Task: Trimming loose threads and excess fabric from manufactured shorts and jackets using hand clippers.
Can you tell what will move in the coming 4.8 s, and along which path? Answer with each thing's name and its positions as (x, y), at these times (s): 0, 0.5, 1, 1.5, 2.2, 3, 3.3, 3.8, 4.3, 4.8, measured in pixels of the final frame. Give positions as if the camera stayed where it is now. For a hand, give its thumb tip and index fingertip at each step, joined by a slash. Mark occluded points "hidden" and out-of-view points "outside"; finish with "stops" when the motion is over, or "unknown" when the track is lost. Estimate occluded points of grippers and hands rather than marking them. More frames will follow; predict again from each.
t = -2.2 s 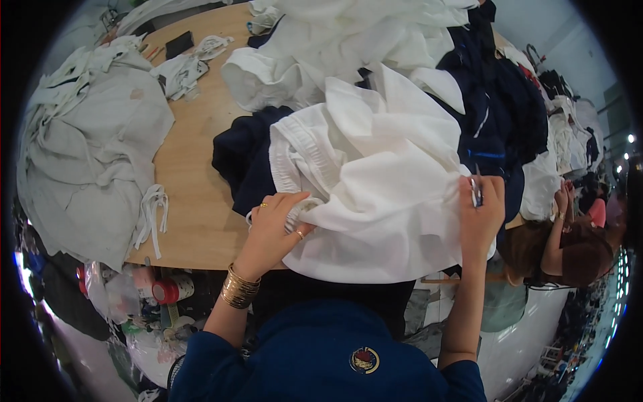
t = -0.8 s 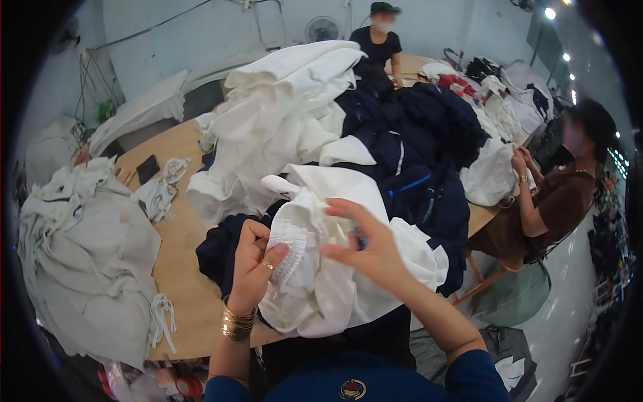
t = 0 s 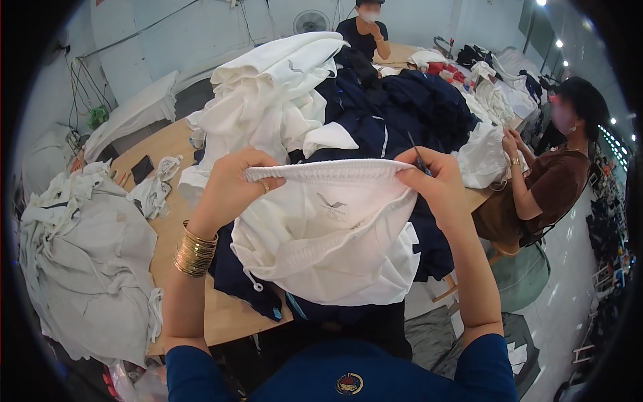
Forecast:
white shorts with elastic waistband: (330, 231) (344, 255) (377, 239) (354, 175) (347, 219) (355, 219) (347, 214) (348, 210) (353, 220) (347, 223)
metal thread clippers with blue handle: (419, 159) (389, 210) (477, 173) (482, 147) (403, 167) (454, 143) (451, 187) (446, 222) (355, 223) (416, 164)
left hand: (278, 182)/(275, 173) (348, 229)/(339, 216) (335, 239)/(342, 218) (290, 92)/(300, 75) (326, 164)/(335, 142) (290, 180)/(301, 189) (268, 201)/(290, 183) (261, 209)/(284, 193) (294, 200)/(292, 177) (316, 245)/(310, 240)
right hand: (402, 172)/(398, 172) (369, 223)/(365, 186) (442, 176)/(458, 180) (456, 141)/(472, 151) (384, 170)/(384, 161) (433, 149)/(445, 158) (436, 187)/(436, 172) (450, 211)/(441, 192) (358, 223)/(357, 210) (399, 161)/(402, 164)

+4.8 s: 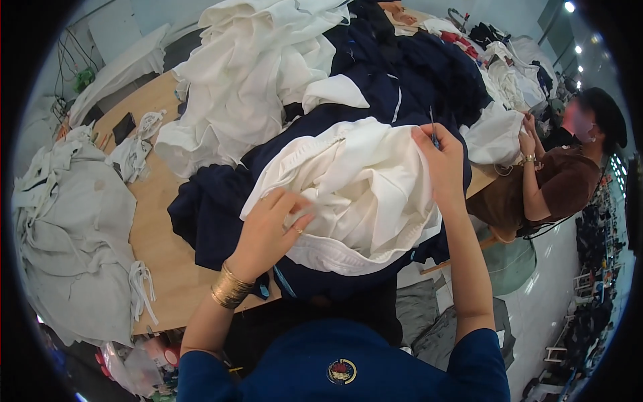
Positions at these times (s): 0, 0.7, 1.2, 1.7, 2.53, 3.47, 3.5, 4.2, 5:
white shorts with elastic waistband: (350, 196) (340, 200) (338, 201) (338, 200) (335, 201) (342, 200) stops
metal thread clippers with blue handle: (435, 136) (431, 207) (441, 180) (417, 173) (408, 203) (390, 223) (388, 225) (380, 225) (418, 232)
left hand: (312, 220)/(304, 213) (306, 198)/(309, 179) (300, 201)/(306, 184) (327, 204)/(332, 191) (335, 212)/(335, 202) (345, 219)/(343, 205) (347, 220)/(345, 208) (348, 233)/(350, 227) (257, 278)/(241, 277)
right hand: (417, 130)/(419, 133) (415, 202)/(413, 183) (431, 131)/(431, 141) (410, 169)/(415, 152) (400, 199)/(400, 174) (393, 226)/(383, 206) (393, 229)/(383, 210) (372, 234)/(387, 220) (395, 232)/(404, 220)

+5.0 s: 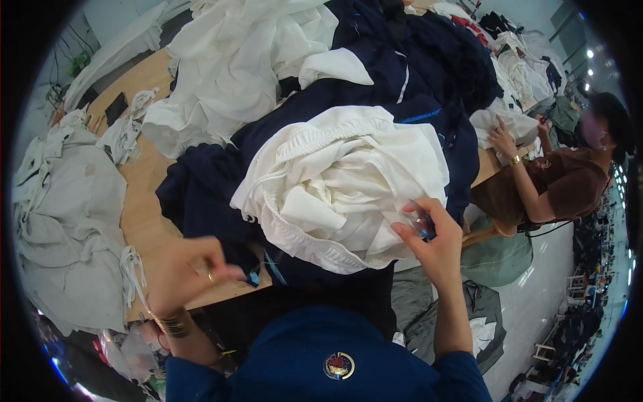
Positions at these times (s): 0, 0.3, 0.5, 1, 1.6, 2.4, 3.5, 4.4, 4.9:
metal thread clippers with blue handle: (420, 223) (363, 200) (379, 203) (414, 208) (382, 229) (375, 223) (392, 179) (371, 168) (380, 169)
left hand: (245, 268)/(228, 267) (320, 224)/(312, 217) (320, 231)/(314, 223) (352, 203)/(352, 191) (335, 216)/(335, 208) (344, 222)/(343, 214) (350, 158)/(347, 150) (347, 158)/(342, 160) (345, 161)/(341, 161)
right hand: (396, 222)/(406, 209) (372, 207)/(365, 184) (373, 206)/(374, 191) (388, 202)/(395, 197) (372, 229)/(386, 213) (367, 230)/(382, 219) (380, 180)/(387, 169) (366, 178)/(384, 166) (370, 177)/(389, 170)

